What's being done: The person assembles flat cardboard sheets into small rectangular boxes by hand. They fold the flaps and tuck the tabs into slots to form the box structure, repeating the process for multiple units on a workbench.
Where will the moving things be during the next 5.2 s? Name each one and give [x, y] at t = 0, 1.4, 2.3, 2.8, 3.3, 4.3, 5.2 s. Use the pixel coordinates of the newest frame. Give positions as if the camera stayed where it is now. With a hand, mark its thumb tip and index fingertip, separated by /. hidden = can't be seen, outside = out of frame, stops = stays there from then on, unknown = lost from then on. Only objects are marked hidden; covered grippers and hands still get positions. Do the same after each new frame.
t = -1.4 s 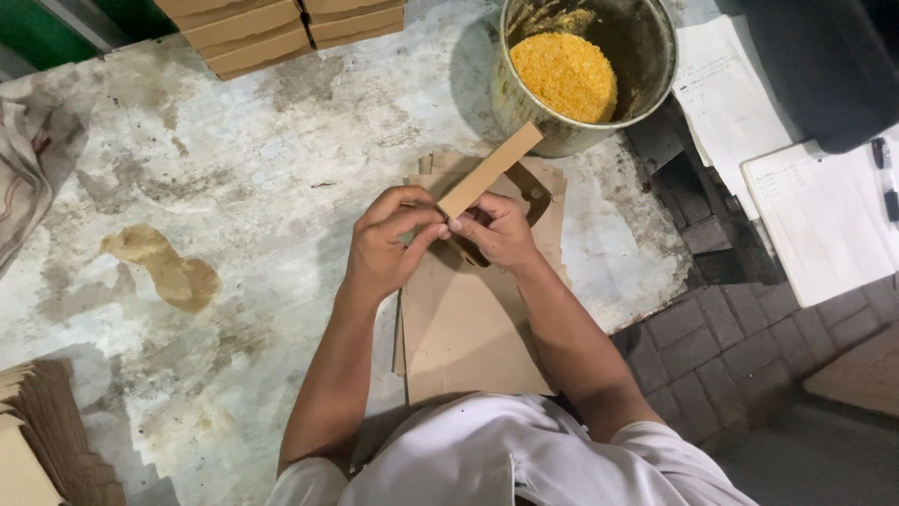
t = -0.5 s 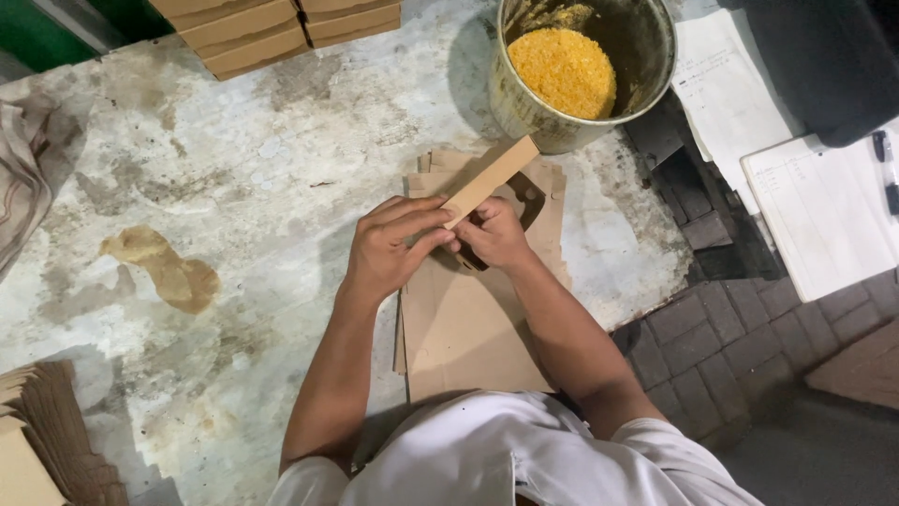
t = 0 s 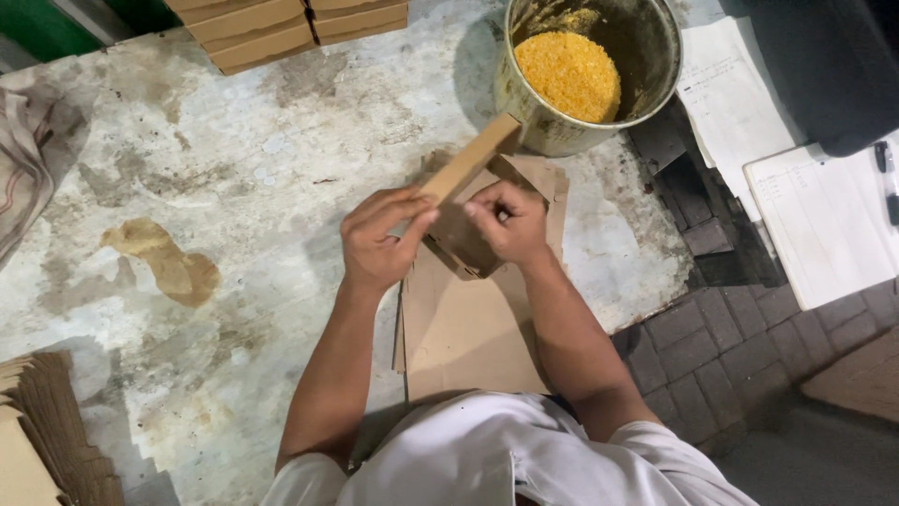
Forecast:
folded brown cardboard box: [471, 194] [376, 176] [433, 164] [427, 161] [426, 155] [453, 148] [399, 156]
left hand: [440, 210]/[436, 205] [313, 183]/[266, 167] [410, 204]/[390, 165] [409, 204]/[383, 166] [403, 199]/[376, 162] [465, 202]/[436, 153] [437, 218]/[380, 168]
right hand: [467, 203]/[472, 205] [451, 210]/[458, 166] [447, 214]/[456, 160] [456, 203]/[461, 162] [468, 187]/[471, 156] [480, 195]/[468, 171] [411, 225]/[409, 186]

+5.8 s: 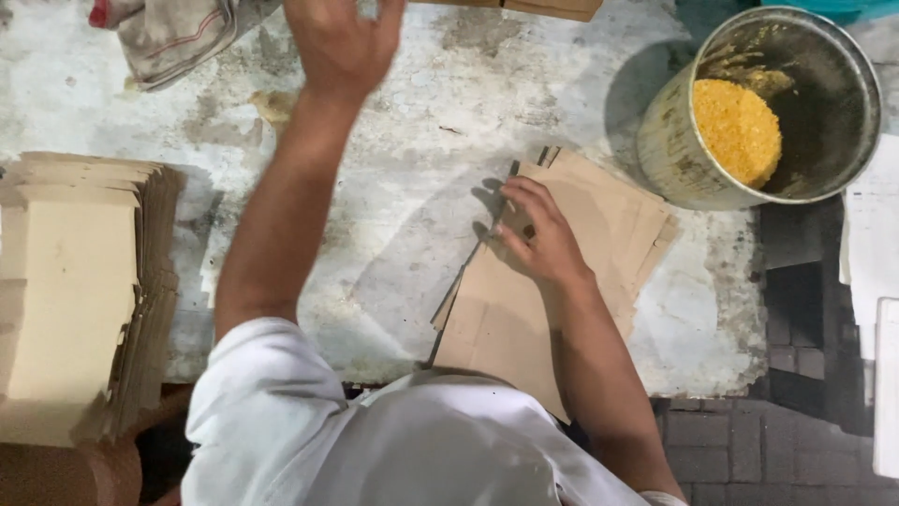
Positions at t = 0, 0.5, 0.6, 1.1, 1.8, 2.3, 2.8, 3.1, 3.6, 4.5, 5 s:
brown cardboard box blank with hole: [534, 281] [534, 281] [534, 281] [534, 281] [534, 281] [541, 255] [547, 254] [547, 254] [549, 254] [520, 179] [529, 141]
right hand: [498, 226]/[501, 188] [498, 230]/[499, 199] [496, 231]/[496, 200] [514, 215]/[517, 192] [592, 187]/[618, 166] [594, 183]/[610, 177] [572, 181]/[586, 164] [579, 174]/[591, 166] [594, 170]/[608, 177] [664, 205]/[669, 198] [588, 182]/[591, 181]

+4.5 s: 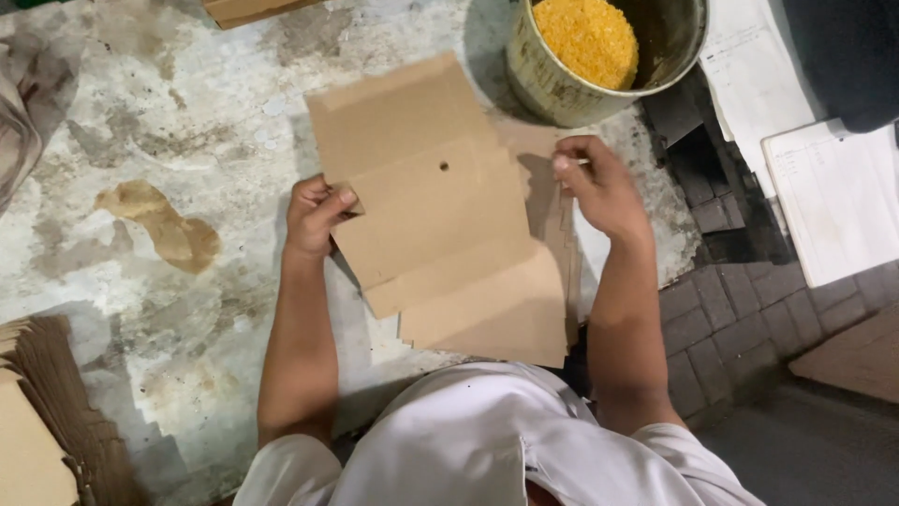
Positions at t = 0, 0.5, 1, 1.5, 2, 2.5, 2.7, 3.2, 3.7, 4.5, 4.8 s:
brown cardboard box blank with hole: [419, 186] [414, 140] [406, 138] [407, 126] [404, 115] [397, 125] [397, 127] [398, 121] [392, 119] stops
left hand: [359, 195]/[356, 194] [356, 178]/[342, 160] [476, 247]/[464, 218] [453, 226]/[444, 241] [425, 194]/[424, 207] [425, 193]/[430, 208] [426, 193]/[432, 208] [441, 209]/[440, 207] [438, 205]/[437, 198] [437, 203]/[436, 188] [436, 203]/[434, 190]
right hand: [560, 156]/[562, 145] [486, 154]/[489, 151] [477, 162]/[486, 161] [481, 155]/[488, 155] [475, 159]/[484, 149] [450, 193]/[461, 166] [446, 195]/[455, 168] [447, 197]/[453, 171] [443, 201]/[450, 176] [442, 202]/[439, 191] [442, 204]/[439, 193]

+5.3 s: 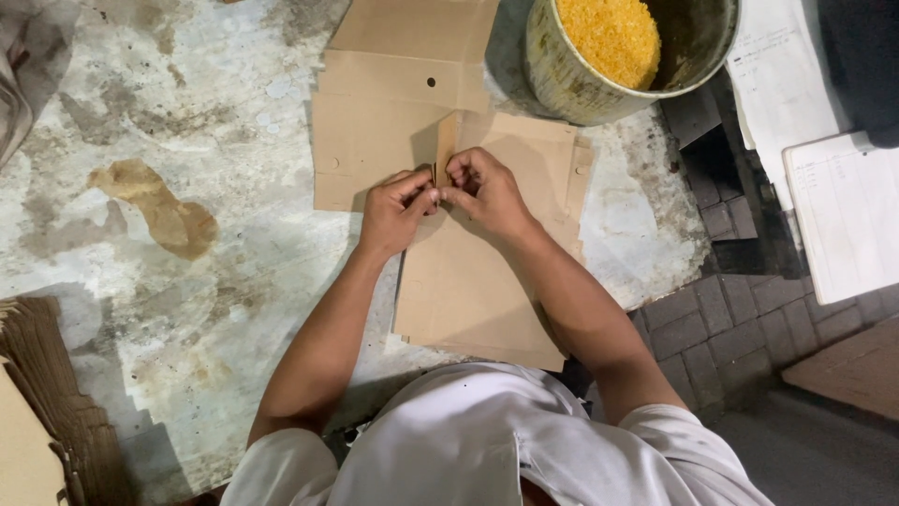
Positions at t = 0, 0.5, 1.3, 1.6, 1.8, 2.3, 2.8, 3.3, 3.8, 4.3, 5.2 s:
brown cardboard box blank with hole: [398, 103] [395, 97] [405, 101] [403, 110] [400, 104] [377, 112] [398, 100] [428, 92] [444, 95] [442, 86] [464, 75]
left hand: [435, 191]/[437, 173] [446, 201]/[447, 167] [426, 181]/[426, 181] [430, 184]/[431, 181] [418, 176]/[419, 171] [424, 180]/[425, 175] [403, 168]/[394, 154] [396, 167]/[370, 150] [421, 185]/[382, 149] [417, 189]/[390, 141] [433, 191]/[413, 148]
right hand: [441, 192]/[451, 171] [444, 180]/[464, 158] [449, 205]/[467, 176] [446, 193]/[471, 183] [461, 177]/[479, 181] [459, 171]/[465, 145] [471, 158]/[473, 156] [466, 167]/[474, 131] [423, 200]/[435, 196] [456, 176]/[467, 180] [447, 188]/[451, 166]

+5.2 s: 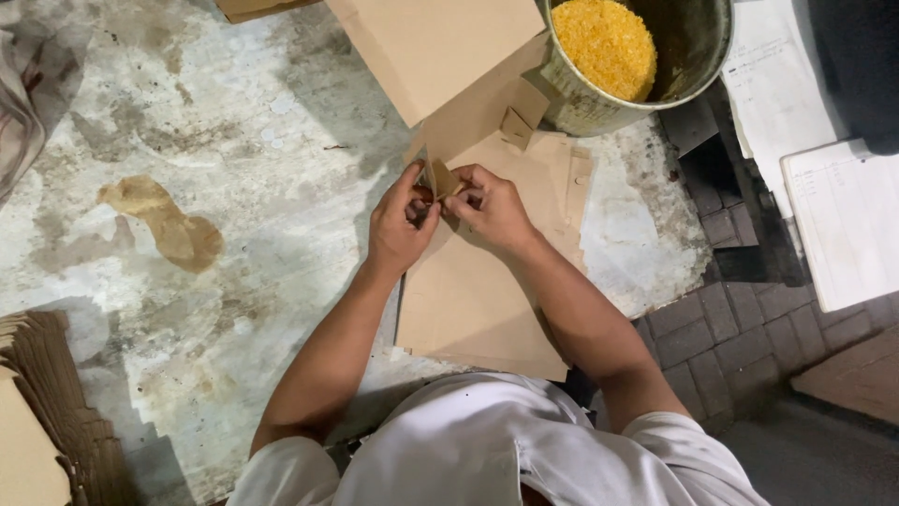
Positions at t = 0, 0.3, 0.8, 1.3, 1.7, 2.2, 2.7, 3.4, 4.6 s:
brown cardboard box blank with hole: [464, 91] [471, 94] [466, 110] [474, 111] [472, 107] [450, 98] [389, 103] [386, 121] [435, 126]
left hand: [434, 203]/[415, 162] [432, 199]/[417, 166] [433, 196]/[415, 167] [434, 198]/[425, 178] [440, 200]/[436, 184] [443, 203]/[444, 191] [434, 195]/[439, 188] [444, 205]/[411, 176] [398, 183]/[372, 147]
right hand: [448, 201]/[452, 179] [446, 204]/[445, 186] [447, 199]/[445, 187] [446, 200]/[445, 188] [443, 200]/[444, 182] [451, 192]/[440, 180] [444, 193]/[442, 184] [441, 213]/[451, 215] [490, 162]/[506, 121]

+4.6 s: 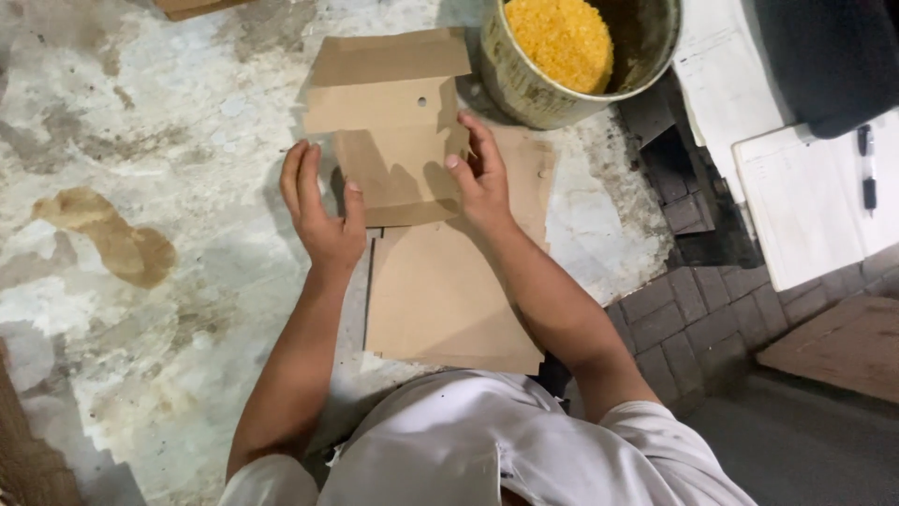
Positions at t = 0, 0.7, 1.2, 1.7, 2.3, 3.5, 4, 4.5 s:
brown cardboard box blank with hole: [391, 124] [355, 141] [370, 189] [375, 207] [374, 210] [371, 208] [369, 187] [380, 178]
left hand: [354, 183]/[324, 148] [414, 157]/[416, 156] [418, 161]/[420, 161] [363, 198]/[363, 199] [334, 233]/[333, 234] [401, 180]/[397, 183] [424, 156]/[419, 160] [445, 172]/[421, 152]
right hand: [449, 158]/[463, 115] [434, 171]/[439, 164] [441, 156]/[443, 165] [440, 166]/[440, 168] [439, 169]/[438, 173] [438, 176]/[439, 172] [458, 172]/[434, 147] [442, 171]/[454, 154]

